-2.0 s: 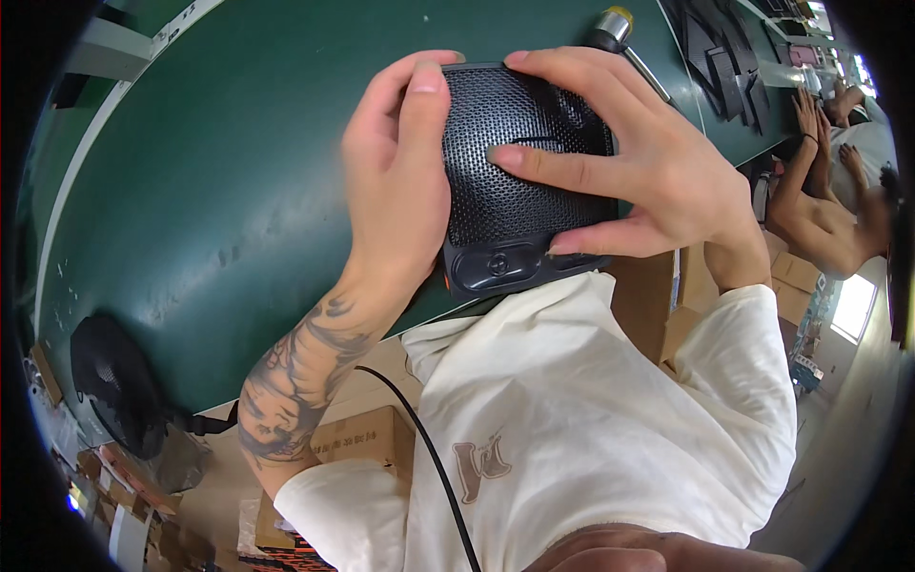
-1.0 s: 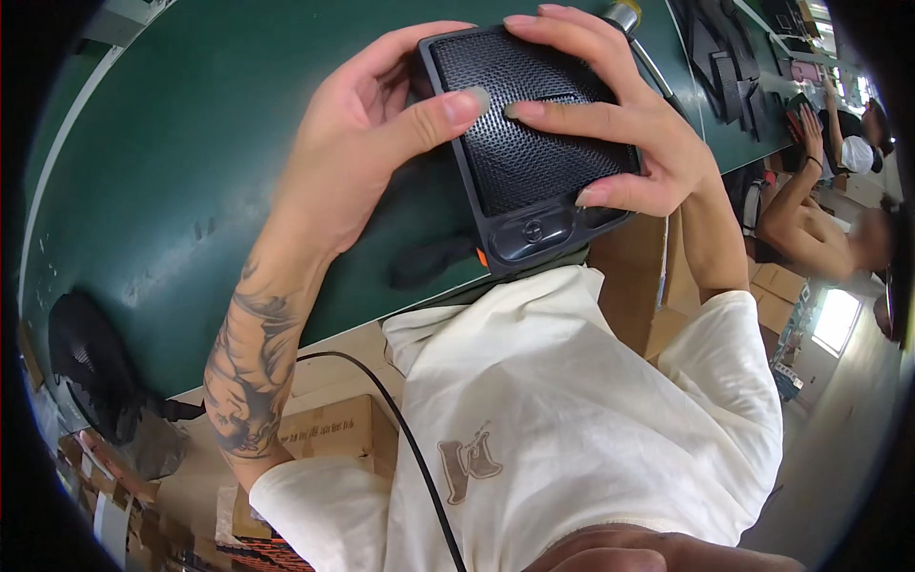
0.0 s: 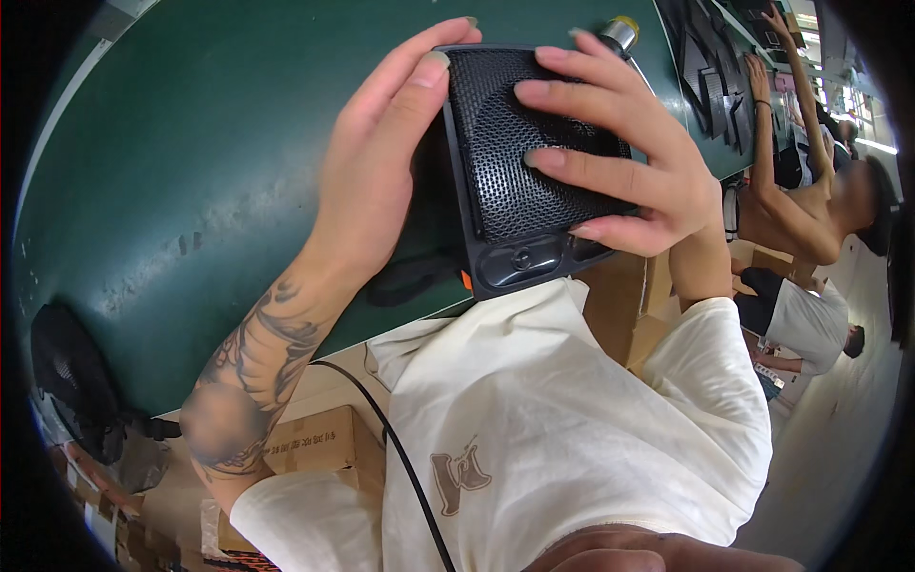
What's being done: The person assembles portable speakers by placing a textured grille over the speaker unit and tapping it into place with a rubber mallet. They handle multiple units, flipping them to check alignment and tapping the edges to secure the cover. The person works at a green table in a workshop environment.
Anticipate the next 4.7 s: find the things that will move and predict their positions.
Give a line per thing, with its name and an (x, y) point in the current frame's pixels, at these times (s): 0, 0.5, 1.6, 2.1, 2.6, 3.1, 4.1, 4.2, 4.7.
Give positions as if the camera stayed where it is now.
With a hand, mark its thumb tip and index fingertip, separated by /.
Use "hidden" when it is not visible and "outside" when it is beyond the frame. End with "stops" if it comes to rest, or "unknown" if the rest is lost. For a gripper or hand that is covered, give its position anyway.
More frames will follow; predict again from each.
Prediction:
black portable speaker: (535, 169) (531, 164) (503, 173) (519, 184) (534, 166) stops
black textured speaker grille: (538, 143) (526, 142) (447, 124) (434, 109) (268, 9) outside (349, 38) (391, 26) (399, 14)
rubber mallet with yellow tip: (643, 79) (643, 79) (643, 79) (643, 79) (637, 88) (650, 53) (560, 20) outside outside
left hand: (427, 57)/(466, 32) (407, 62)/(447, 41) (370, 51)/(405, 38) (369, 81)/(388, 51) (244, 18)/outside (363, 14)/outside (361, 36)/outside (363, 35)/outside (355, 34)/outside
right hand: (581, 233)/(540, 154) (558, 214)/(535, 111) (503, 208)/(507, 90) (531, 237)/(560, 70) (656, 24)/outside (658, 57)/(647, 27) (608, 9)/outside (628, 8)/outside (659, 19)/outside

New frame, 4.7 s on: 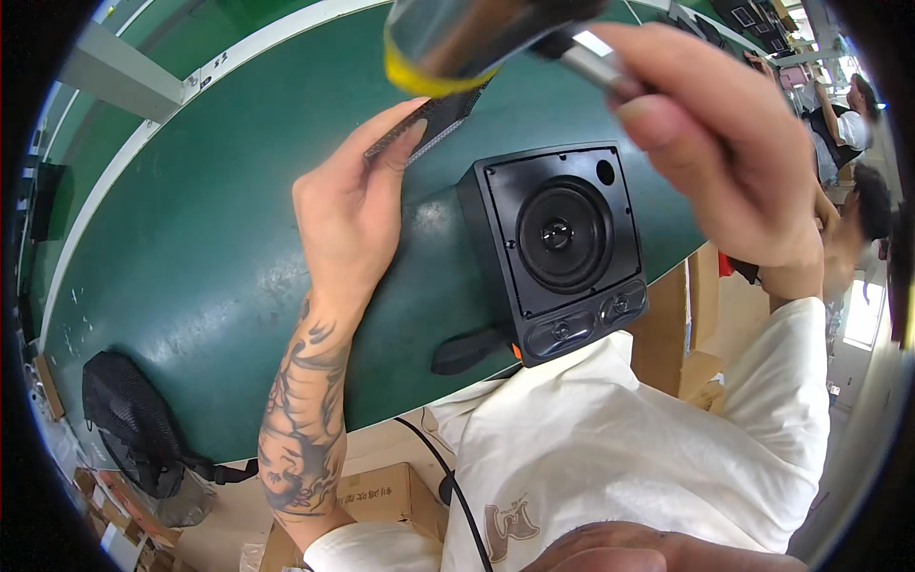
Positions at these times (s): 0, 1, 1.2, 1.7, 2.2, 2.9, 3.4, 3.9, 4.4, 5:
black textured speaker grille: (433, 117) (477, 147) (475, 149) (435, 143) (467, 280) (577, 218) (562, 222) (561, 224) (570, 224) (569, 223)
rubber mallet with yellow tip: (618, 79) (705, 154) (695, 157) (661, 159) (645, 110) stops
left hand: (399, 138)/(408, 101) (412, 165)/(461, 128) (415, 168)/(456, 129) (408, 156)/(412, 124) (445, 264)/(474, 92) (450, 179)/(454, 121) (462, 185)/(464, 127) (462, 186)/(465, 129) (482, 133)/(509, 126) (492, 140)/(511, 121)
right hand: (641, 118)/(596, 44) (709, 168)/(691, 139) (699, 170)/(683, 142) (662, 168)/(656, 141) (719, 275)/(674, 206) (608, 279)/(583, 205) (602, 282)/(569, 214) (605, 294)/(568, 207) (607, 295)/(565, 207) (605, 273)/(574, 199)

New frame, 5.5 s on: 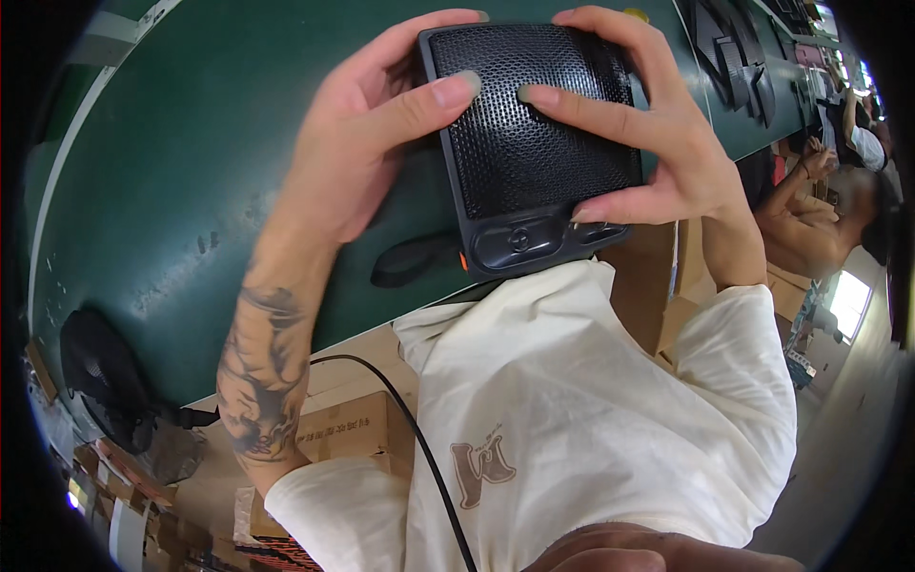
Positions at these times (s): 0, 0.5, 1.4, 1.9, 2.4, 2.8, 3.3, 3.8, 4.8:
black portable speaker: (532, 146) (528, 146) (615, 91) (620, 94) (592, 106) (580, 90) (617, 17) (579, 45) (598, 85)
black textured speaker grille: (535, 117) (522, 119) (579, 165) (591, 179) (551, 128) (567, 88) (559, 80) (539, 119) (542, 114)
left hand: (460, 69)/(465, 20) (451, 58)/(450, 33) (478, 156)/(432, 39) (508, 179)/(468, 72) (453, 85)/outside (534, 113)/outside (466, 108)/outside (490, 94)/outside (498, 93)/outside
right hand: (577, 195)/(541, 105) (557, 184)/(512, 111) (658, 89)/outside (672, 125)/(592, 11) (641, 68)/outside (670, 30)/outside (579, 92)/outside (568, 111)/(638, 9) (591, 101)/(665, 7)

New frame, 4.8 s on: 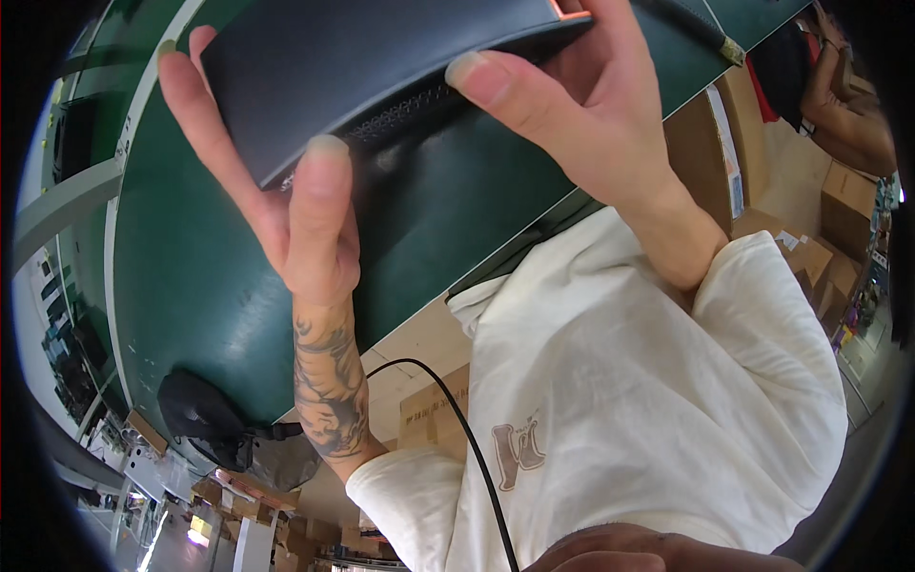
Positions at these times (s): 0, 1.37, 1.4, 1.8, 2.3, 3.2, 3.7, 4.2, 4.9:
black portable speaker: (386, 79) (375, 42) (377, 44) (369, 43) (371, 44) (367, 51) (363, 71) (361, 64) (356, 77)
black textured speaker grille: (400, 117) (391, 108) (393, 110) (394, 109) (388, 106) (390, 109) (347, 91) (350, 77) (355, 76)
rubber mallet with yellow tip: (686, 21) (686, 21) (686, 21) (686, 21) (686, 21) (686, 21) (686, 21) hidden (181, 81)
left hand: (325, 140)/(178, 58) (351, 126)/(227, 46) (358, 128)/(233, 48) (360, 122)/(223, 51) (334, 137)/(200, 49) (361, 105)/(229, 61) (245, 100)/(255, 76) (284, 92)/(265, 59) (284, 85)/(261, 58)
right hand: (435, 77)/outside (434, 71)/outside (438, 77)/outside (433, 106)/outside (461, 101)/outside (410, 72)/outside outside outside (239, 42)/(191, 53)

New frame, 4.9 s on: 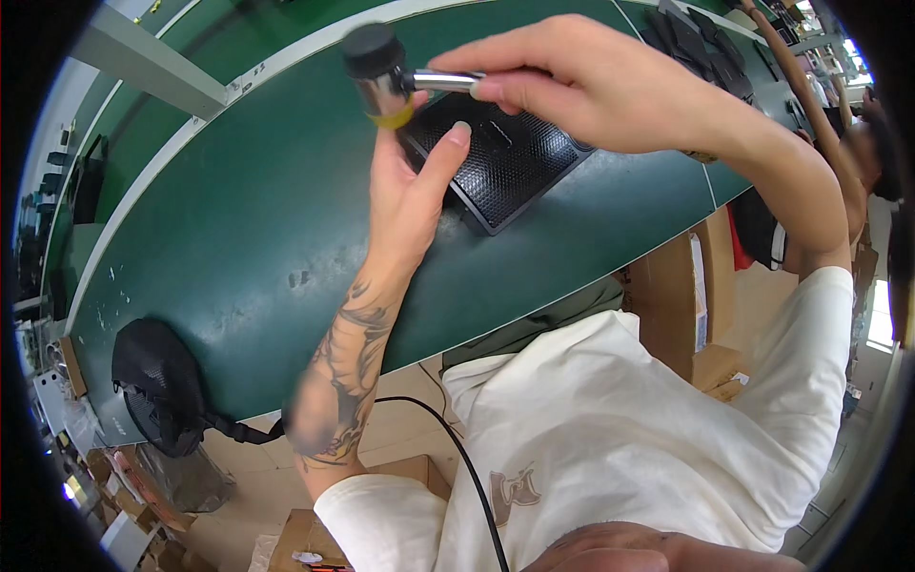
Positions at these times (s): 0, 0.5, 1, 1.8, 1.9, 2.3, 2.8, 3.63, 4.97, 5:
black portable speaker: (496, 152) (504, 143) (493, 150) (496, 148) (493, 149) (484, 150) (476, 151) (497, 112) outside outside
black textured speaker grille: (496, 150) (498, 148) (494, 164) (486, 154) (483, 151) (473, 156) (465, 152) (501, 176) hidden hidden
rubber mallet with yellow tip: (493, 86) (581, 63) (587, 134) (671, 124) (672, 126) (681, 147) (613, 110) (663, 151) stops
left hand: (460, 129)/(429, 99) (430, 116)/(435, 95) (416, 119)/(427, 98) (414, 116)/(424, 98) (411, 118)/(423, 99) (405, 122)/(416, 102) (399, 122)/(412, 102) (466, 170)/(453, 100) outside outside
right hand: (494, 89)/(445, 64) (593, 73)/(532, 42) (607, 141)/(535, 93) (662, 141)/(631, 97) (664, 143)/(635, 99) (668, 166)/(643, 122) (604, 111)/(567, 80) (626, 206)/(627, 190) (660, 216)/(652, 201) (661, 214)/(653, 199)

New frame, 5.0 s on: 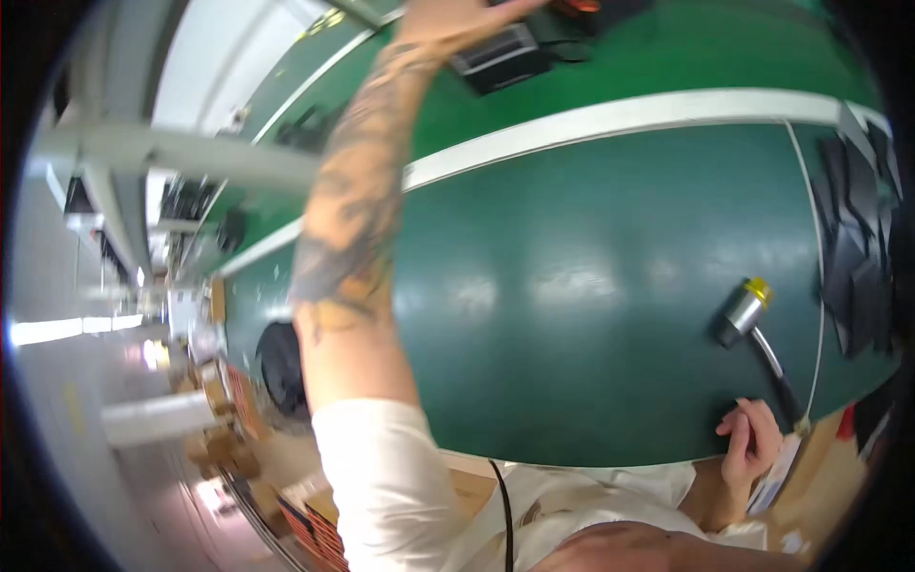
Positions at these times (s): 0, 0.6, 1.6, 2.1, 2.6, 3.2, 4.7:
black portable speaker: (497, 51) (587, 13) (587, 13) (587, 13) (587, 13) (587, 13) hidden
black portable speaker: (305, 132) (305, 132) (266, 272) (499, 391) (568, 399) (592, 368) (597, 395)
black textured speaker grille: hidden hidden (855, 298) (855, 298) (851, 303) (848, 310) (571, 444)
left hand: (530, 4)/outside (273, 212)/(276, 214) (240, 289)/(244, 277) (519, 422)/(499, 399) (584, 460)/(566, 423) (545, 378)/(545, 292) (536, 385)/(548, 309)
right hand: (740, 417)/(739, 401) (745, 407)/(742, 389) (713, 404)/(714, 390) (860, 304)/(885, 275) unknown

